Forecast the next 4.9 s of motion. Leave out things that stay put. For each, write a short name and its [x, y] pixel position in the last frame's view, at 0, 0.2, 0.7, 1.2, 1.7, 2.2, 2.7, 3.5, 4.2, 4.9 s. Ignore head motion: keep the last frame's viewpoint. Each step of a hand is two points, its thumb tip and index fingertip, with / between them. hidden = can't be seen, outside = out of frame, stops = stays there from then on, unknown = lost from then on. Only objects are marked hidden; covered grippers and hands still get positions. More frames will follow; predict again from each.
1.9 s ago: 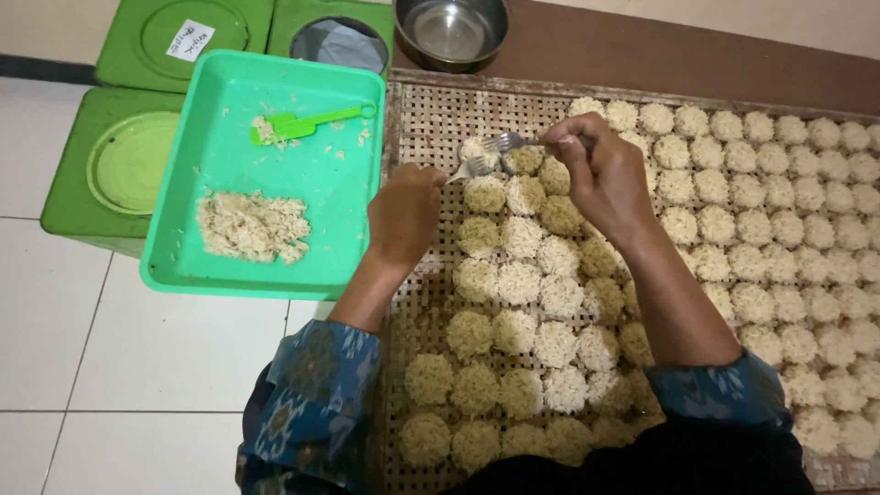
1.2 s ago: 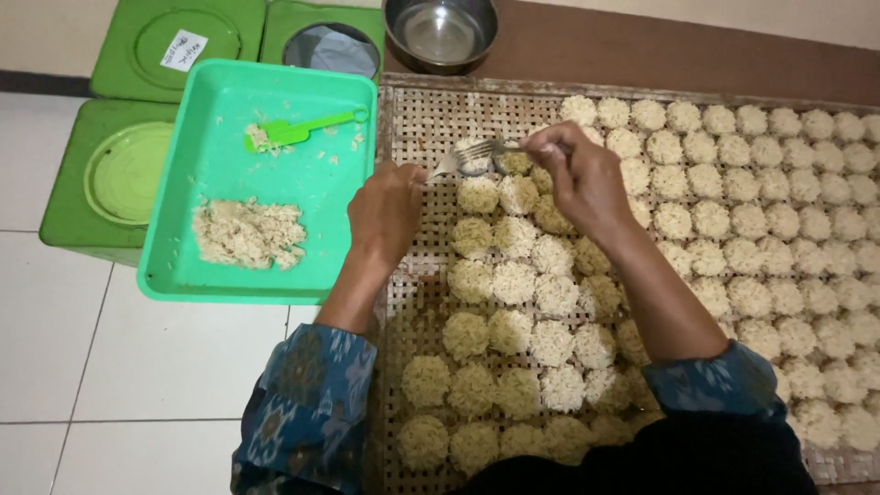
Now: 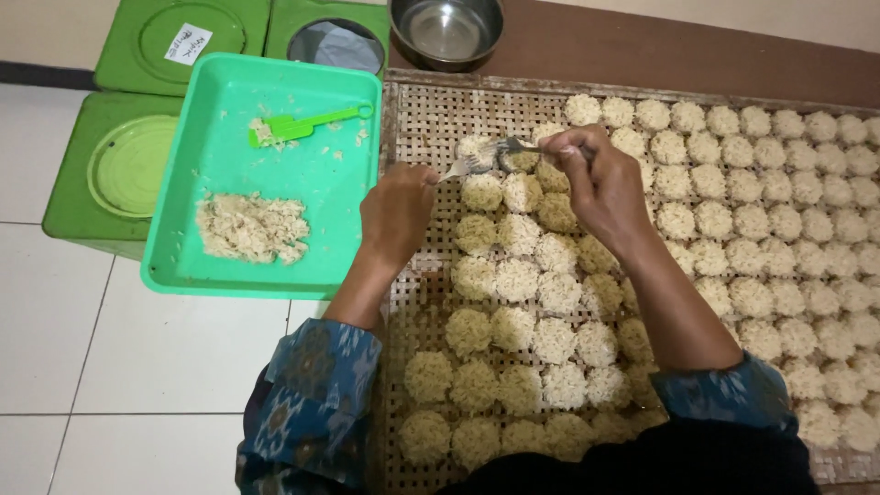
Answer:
light silver fork: [451, 172] [442, 166] [431, 167] [438, 163] [434, 164] [420, 162] [422, 160] [440, 168] [348, 144] [202, 150]
dark metal fork: [531, 148] [527, 157] [517, 157] [516, 145] [518, 156] [494, 143] [503, 137] [532, 131] [459, 101] [297, 111]
left hand: [423, 188]/[436, 184] [415, 183]/[427, 178] [406, 179]/[420, 174] [411, 178]/[425, 170] [408, 174]/[421, 171] [393, 179]/[409, 174] [398, 177]/[409, 166] [415, 185]/[430, 178] [326, 150]/[349, 157] [187, 165]/[198, 166]
right hand: [567, 147]/[554, 148] [559, 160]/[548, 158] [550, 157]/[537, 157] [542, 146]/[532, 144] [549, 151]/[536, 151] [510, 142]/[505, 140] [514, 129]/[509, 132] [553, 117]/[548, 115] [485, 78]/[485, 85] [302, 96]/[307, 95]

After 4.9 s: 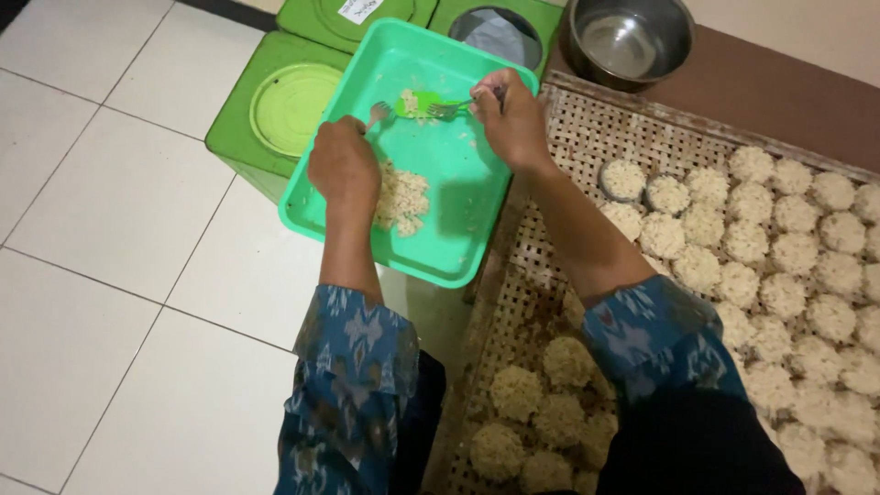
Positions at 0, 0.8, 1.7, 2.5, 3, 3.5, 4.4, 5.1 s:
light silver fork: [371, 121] [478, 116] [595, 202] [598, 209] [606, 205] [602, 202] [591, 199] [615, 205]
dark metal fork: [467, 104] [583, 94] [719, 208] [718, 217] [730, 216] [720, 213] [711, 222] [733, 222]
left hand: [356, 131]/[362, 135] [456, 143]/[461, 127] [562, 213]/[574, 209] [566, 218]/[579, 216] [576, 217]/[589, 211] [571, 213]/[583, 206] [560, 206]/[579, 203] [583, 213]/[596, 207]
right hand: [479, 92]/[482, 92] [634, 84]/[630, 85] [776, 212]/[758, 208] [773, 223]/[758, 221] [781, 219]/[763, 214] [773, 223]/[758, 216] [763, 233]/[747, 226] [764, 228]/[747, 225]

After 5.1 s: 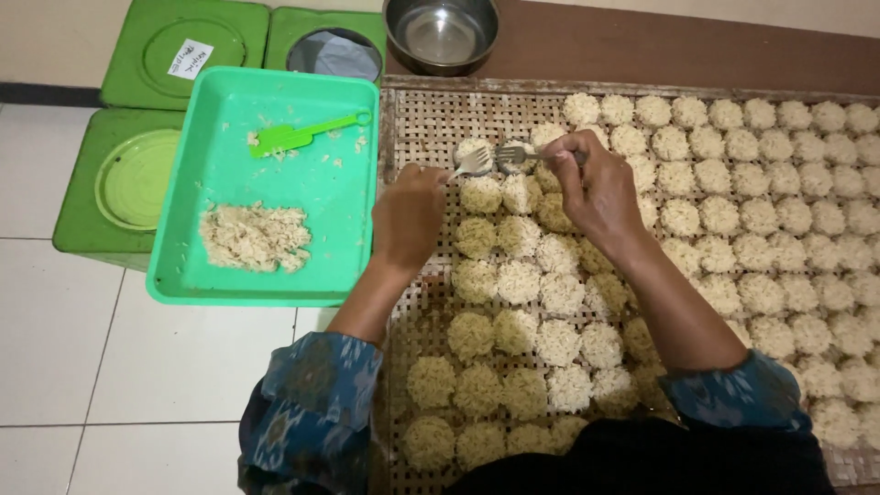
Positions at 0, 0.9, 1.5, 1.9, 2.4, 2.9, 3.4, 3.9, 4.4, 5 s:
light silver fork: [458, 170] [446, 165] [433, 159] [411, 147] [257, 158] [289, 173] [289, 173] [278, 167] [257, 165] [265, 164]
dark metal fork: [539, 155] [531, 146] [516, 132] [503, 130] [430, 109] [336, 110] [343, 90] [339, 110] [337, 120] [326, 126]
green plastic spatula: [305, 133] [305, 133] [305, 133] [305, 133] [305, 133] [293, 128] [269, 136] stops
left hand: [432, 186]/[443, 177] [433, 169]/[424, 174] [416, 173]/[427, 166] [395, 168]/[406, 159] [242, 187]/[250, 175] [277, 189]/[275, 190] [277, 188]/[276, 189] [265, 187]/[267, 188] [249, 176]/[249, 185] [253, 180]/[263, 178]
right hand: [562, 153]/[551, 154] [550, 148]/[541, 149] [535, 131]/[530, 132] [518, 123]/[514, 122] [454, 89]/[450, 94] [338, 102]/[338, 98] [345, 81]/[348, 83] [347, 80]/[346, 86] [359, 83]/[361, 92] [347, 100]/[346, 105]

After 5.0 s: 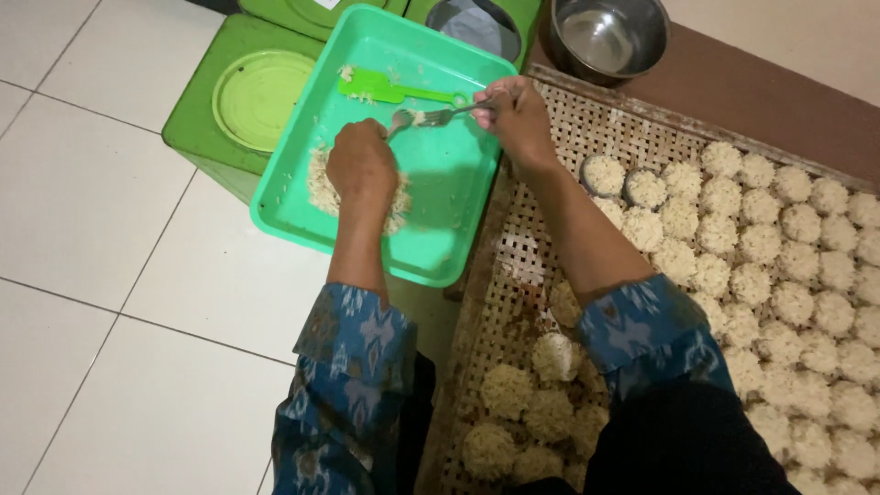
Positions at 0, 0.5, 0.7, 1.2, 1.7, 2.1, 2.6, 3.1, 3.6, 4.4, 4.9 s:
light silver fork: [392, 129] [537, 163] [556, 186] [560, 188] [553, 195] [555, 200] [558, 201] [554, 191] [564, 192] [567, 190] [555, 178]
dark metal fork: [463, 109] [657, 146] [688, 180] [666, 195] [670, 201] [663, 201] [671, 210] [666, 197] [689, 202] [674, 196] [668, 211]
left hand: [377, 142]/[384, 141] [508, 188]/[520, 170] [530, 202]/[541, 192] [525, 206]/[541, 193] [521, 211]/[536, 201] [525, 213]/[542, 206] [525, 216]/[542, 208] [527, 207]/[541, 198] [531, 210]/[548, 198] [535, 207]/[550, 199] [526, 198]/[539, 189]
right hand: [496, 89]/[490, 93] [731, 122]/[717, 126] [753, 170]/[739, 168] [677, 204]/[664, 190] [706, 203]/[691, 196] [699, 209]/[683, 199] [709, 217]/[696, 208] [702, 200]/[686, 194] [730, 209]/[715, 204] [704, 206]/[694, 201] [707, 217]/[693, 209]

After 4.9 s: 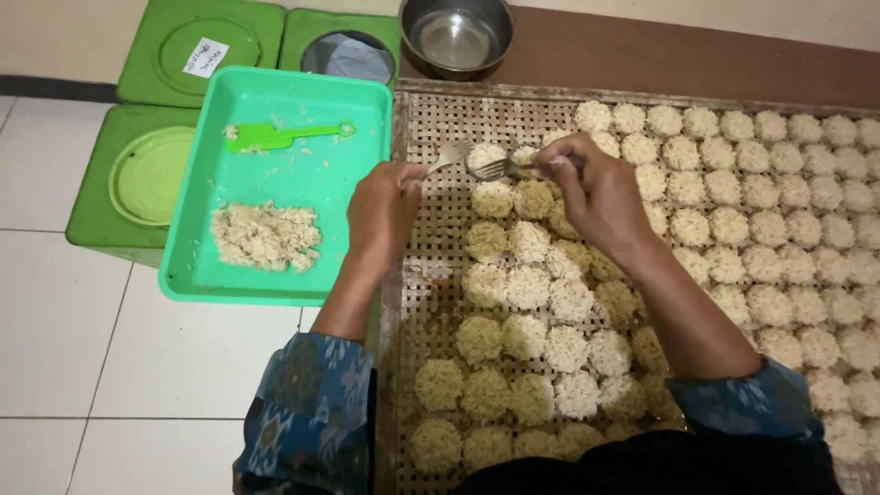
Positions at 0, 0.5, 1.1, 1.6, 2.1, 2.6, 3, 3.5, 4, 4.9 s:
light silver fork: [436, 165] [437, 180] [435, 177] [442, 175] [452, 179] [457, 180] [455, 173] [464, 169] [479, 169] [517, 168]
dark metal fork: [524, 166] [520, 150] [516, 152] [537, 152] [532, 152] [556, 146] [546, 149] [590, 141] [596, 143] [600, 155]
left hand: [416, 189]/[426, 178] [416, 199]/[428, 190] [411, 197]/[425, 189] [420, 196]/[433, 182] [426, 199]/[440, 189] [432, 199]/[444, 190] [429, 192]/[442, 183] [439, 194]/[446, 180] [452, 189]/[464, 178] [494, 175]/[506, 177]
right hand: [555, 162]/[542, 158] [542, 146]/[531, 146] [533, 145]/[524, 149] [575, 142]/[561, 141] [563, 146]/[553, 144] [579, 141]/[568, 139] [572, 141]/[560, 142] [625, 129]/[615, 135] [622, 127]/[613, 139] [618, 152]/[609, 152]

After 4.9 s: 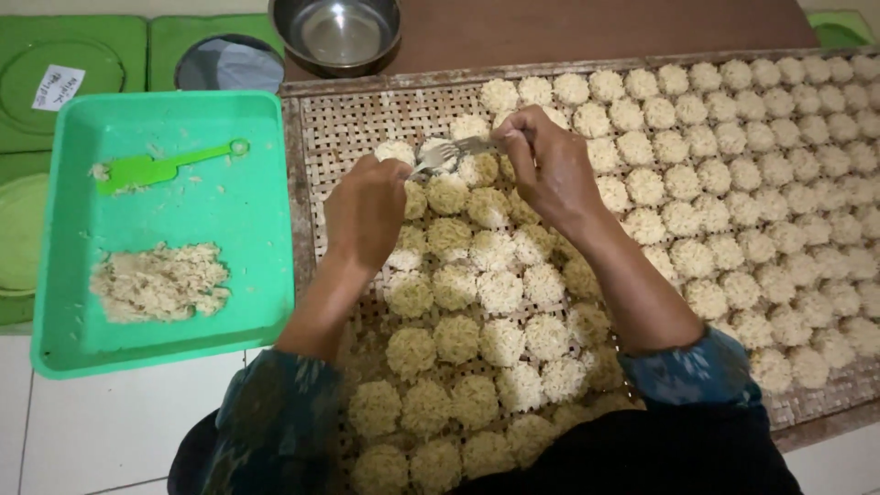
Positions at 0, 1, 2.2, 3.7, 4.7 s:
light silver fork: [418, 166] [403, 178] [395, 174] [385, 178] [404, 178]
dark metal fork: [492, 143] [497, 150] [493, 154] [480, 150] [481, 162]
left hand: [395, 178]/[409, 178] [381, 171]/[392, 183] [370, 191]/[381, 188] [364, 187]/[368, 188] [384, 198]/[392, 192]

